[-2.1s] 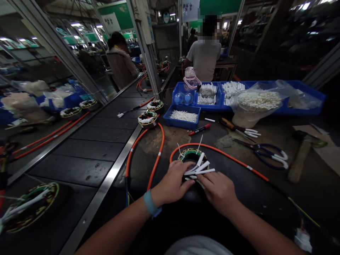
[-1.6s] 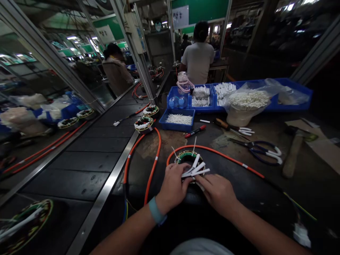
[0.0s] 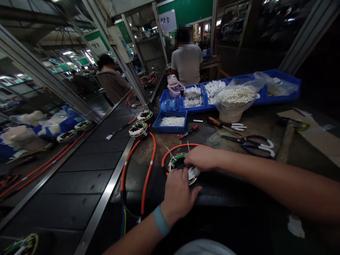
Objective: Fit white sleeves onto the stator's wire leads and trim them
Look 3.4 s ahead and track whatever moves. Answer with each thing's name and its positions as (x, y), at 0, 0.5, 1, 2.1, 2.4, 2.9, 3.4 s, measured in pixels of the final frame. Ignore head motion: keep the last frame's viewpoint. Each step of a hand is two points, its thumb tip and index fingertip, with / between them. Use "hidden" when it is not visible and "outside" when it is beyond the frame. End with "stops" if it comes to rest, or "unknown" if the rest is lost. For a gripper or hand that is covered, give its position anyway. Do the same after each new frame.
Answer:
white cable tie: hidden hidden hidden (208, 193) (194, 178) (196, 173) (194, 177)
left hand: (196, 183)/(189, 169) (193, 179)/(190, 167) (190, 176)/(189, 166) (190, 178)/(193, 166) (189, 178)/(187, 162) (190, 178)/(195, 169) (187, 180)/(190, 168)
right hand: (194, 166)/(191, 168) (224, 122)/(219, 119) (251, 102)/(246, 100) (237, 227)/(227, 222) (200, 182)/(197, 179) (196, 178)/(201, 174) (194, 179)/(198, 183)

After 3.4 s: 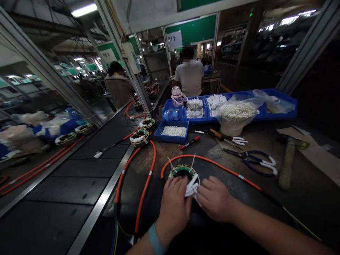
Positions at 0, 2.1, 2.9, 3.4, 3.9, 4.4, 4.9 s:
white cable tie: (195, 192) (184, 175) stops
white cable tie: hidden (232, 141) (205, 218) (197, 210) (193, 202) (191, 194) (185, 191)
left hand: (188, 195)/(191, 181) (181, 189)/(184, 179) (185, 192)/(188, 177) (185, 192)/(188, 174) (186, 194)/(195, 190) (185, 194)/(195, 190) (183, 193)/(189, 198)
right hand: (195, 195)/(199, 198) (234, 144)/(231, 142) outside (222, 246)/(210, 242) (200, 212)/(199, 205) (194, 195)/(194, 195) (187, 185)/(191, 186)

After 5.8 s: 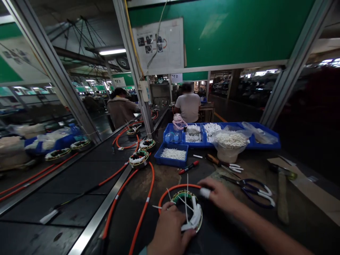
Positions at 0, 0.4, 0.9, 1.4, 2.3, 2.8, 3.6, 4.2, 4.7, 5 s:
ring stator with orange cable: (186, 211) (187, 216) (186, 214) (188, 214) (189, 214) (187, 213) (186, 213) (185, 211) (185, 219) (184, 220)
blue-handled scissors: (250, 189) (250, 189) (250, 189) (250, 189) (250, 189) (250, 189) (250, 189) (250, 189) (246, 187) (245, 200)
white cable tie: hidden hidden (218, 176) (212, 196) (198, 246) (195, 247) (193, 239) (191, 238) (186, 217) (186, 217)
left hand: (193, 235)/(187, 232) (194, 237)/(181, 236) (191, 236)/(195, 221) (192, 234)/(196, 223) (192, 231)/(200, 223) (191, 232)/(200, 223) (191, 233)/(189, 229) (194, 233)/(187, 233) (187, 246)/(186, 236) (190, 243)/(185, 238)
right hand: (205, 188)/(200, 185) (236, 149)/(233, 148) (233, 195)/(226, 187) unknown

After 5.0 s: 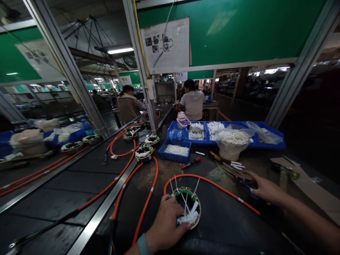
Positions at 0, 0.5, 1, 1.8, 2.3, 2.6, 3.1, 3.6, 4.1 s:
blue-handled scissors: (244, 194) (237, 223) (215, 212) (218, 206) (198, 195) (204, 197) (198, 198) (209, 212) (209, 219)
left hand: (189, 226)/(185, 222) (192, 218)/(190, 215) (191, 206)/(191, 203) (182, 179)/(183, 179) (178, 183)/(181, 184) (165, 175)/(168, 174) (171, 186)/(173, 189) (186, 208)/(189, 204) (180, 200)/(179, 204)

